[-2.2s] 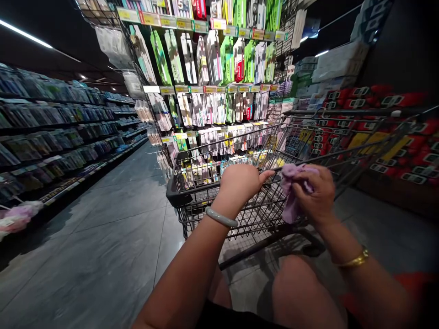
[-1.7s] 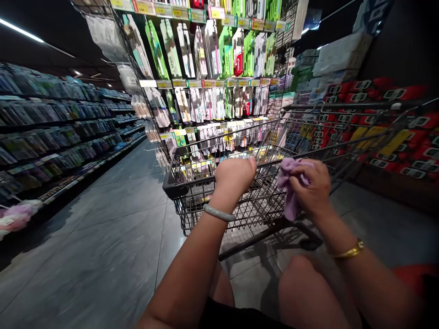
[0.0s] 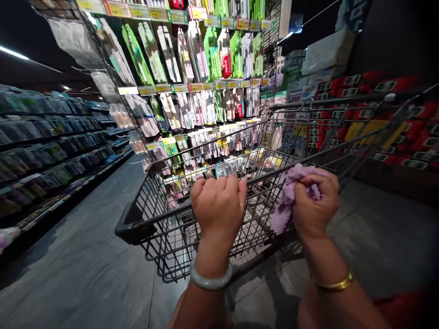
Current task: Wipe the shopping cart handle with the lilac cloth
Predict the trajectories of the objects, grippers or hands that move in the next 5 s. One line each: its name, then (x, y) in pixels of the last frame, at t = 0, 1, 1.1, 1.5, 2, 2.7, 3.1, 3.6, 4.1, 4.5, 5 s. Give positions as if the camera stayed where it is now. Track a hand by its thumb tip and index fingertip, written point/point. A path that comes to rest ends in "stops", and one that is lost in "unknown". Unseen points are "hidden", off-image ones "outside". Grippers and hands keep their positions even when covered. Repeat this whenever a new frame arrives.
lilac cloth: (292, 190) (296, 174) (283, 179) (287, 178) (271, 184) (278, 182) (255, 191) (256, 196) (259, 199) (254, 202) (269, 197)
black wire shopping cart: (244, 187) (246, 185) (246, 183) (246, 183) (244, 183) (240, 185) (234, 187) (229, 188) (226, 190) stops
left hand: (243, 179)/(236, 193) (237, 181)/(233, 193) (236, 181)/(232, 194) (235, 181)/(230, 195) (234, 180)/(228, 195) (230, 179)/(222, 196) (221, 178)/(215, 195) (211, 180)/(206, 195) (218, 180)/(217, 181) (237, 180)/(231, 175) (223, 180)/(219, 184)
right hand: (300, 183)/(301, 182) (297, 177)/(299, 176) (281, 182)/(284, 181) (284, 181)/(286, 180) (267, 190)/(269, 188) (275, 184)/(277, 182) (256, 197)/(256, 195) (259, 197)/(257, 195) (260, 198)/(257, 198) (258, 197)/(255, 196) (273, 193)/(271, 192)

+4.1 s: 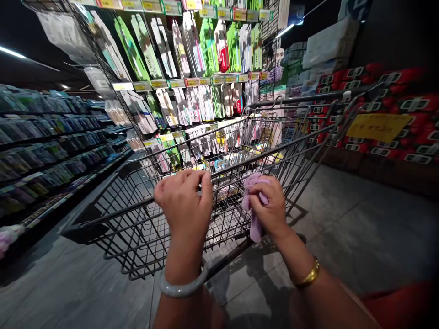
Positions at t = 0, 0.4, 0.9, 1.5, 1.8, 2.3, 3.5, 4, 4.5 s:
lilac cloth: (253, 195) (249, 197) (263, 192) (262, 195) (287, 185) (293, 185) (286, 181) (299, 173) (325, 166)
black wire shopping cart: (218, 186) (219, 186) (221, 188) (222, 188) (220, 189) (215, 195) (199, 203) (201, 201) (202, 198)
left hand: (210, 175)/(209, 177) (230, 175)/(225, 170) (215, 175)/(212, 179) (223, 173)/(219, 170) (226, 173)/(221, 181) (211, 188)/(210, 193) (218, 192)/(215, 197) (220, 192)/(216, 196) (220, 191)/(216, 193)
right hand: (254, 193)/(251, 193) (253, 193)/(250, 192) (267, 188)/(265, 187) (265, 190)/(263, 190) (291, 179)/(290, 176) (300, 176)/(301, 176) (286, 178)/(288, 172) (286, 172)/(295, 159) (314, 161)/(327, 149)

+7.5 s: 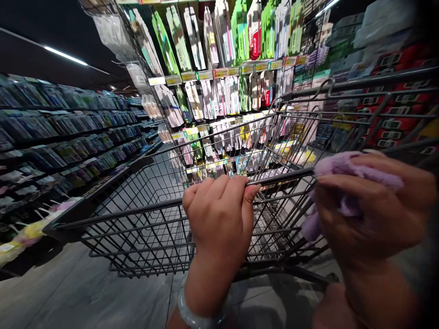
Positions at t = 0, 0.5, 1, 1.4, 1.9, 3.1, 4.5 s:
lilac cloth: (340, 175) (348, 176) (396, 173) (377, 174) (333, 183) (292, 194) (324, 178)
black wire shopping cart: (232, 192) (234, 195) (233, 196) (231, 197) (222, 199) (210, 196) (209, 193)
left hand: (254, 186)/(248, 189) (255, 187)/(247, 191) (255, 187)/(246, 192) (254, 190)/(242, 192) (227, 186)/(215, 196) (241, 181)/(233, 180) (238, 176)/(229, 174)
right hand: (313, 183)/(328, 179) (323, 186)/(339, 178) (365, 175)/(385, 166) (346, 177)/(368, 165) (309, 187)/(322, 183) (276, 203)/(279, 202) (304, 188)/(314, 175)

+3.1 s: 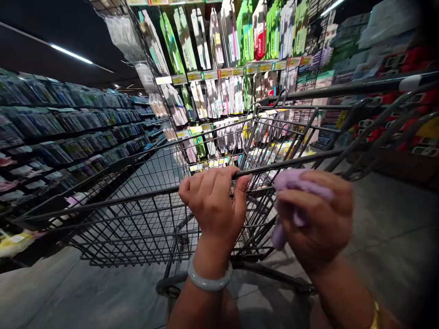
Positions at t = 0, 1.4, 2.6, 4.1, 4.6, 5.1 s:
lilac cloth: (294, 187) (324, 173) (287, 185) (301, 180) (297, 180) (305, 178)
right hand: (279, 196)/(282, 194) (305, 182)/(315, 169) (281, 192)/(277, 184) (286, 187)/(290, 180) (285, 189)/(288, 182) (291, 184)/(294, 177)

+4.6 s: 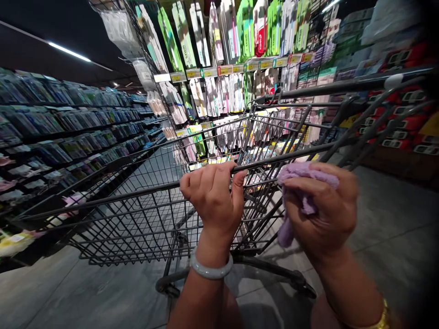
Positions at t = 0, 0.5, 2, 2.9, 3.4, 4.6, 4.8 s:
lilac cloth: (298, 181) (307, 179) (304, 180) (291, 185) (282, 186) (277, 190) (283, 187)
right hand: (286, 190)/(289, 183) (292, 185)/(295, 178) (288, 188)/(291, 181) (282, 193)/(279, 185) (276, 196)/(270, 189) (272, 200)/(264, 193) (276, 197)/(270, 190)

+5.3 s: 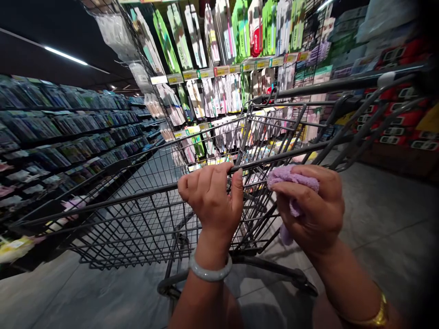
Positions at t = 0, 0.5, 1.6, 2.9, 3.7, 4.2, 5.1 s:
lilac cloth: (288, 184) (289, 183) (283, 184) (300, 179) (277, 187) (279, 185) (290, 183)
right hand: (279, 193)/(276, 186) (278, 192)/(275, 185) (277, 195)/(271, 187) (286, 188)/(287, 181) (272, 198)/(265, 192) (273, 197)/(267, 191) (280, 192)/(277, 184)

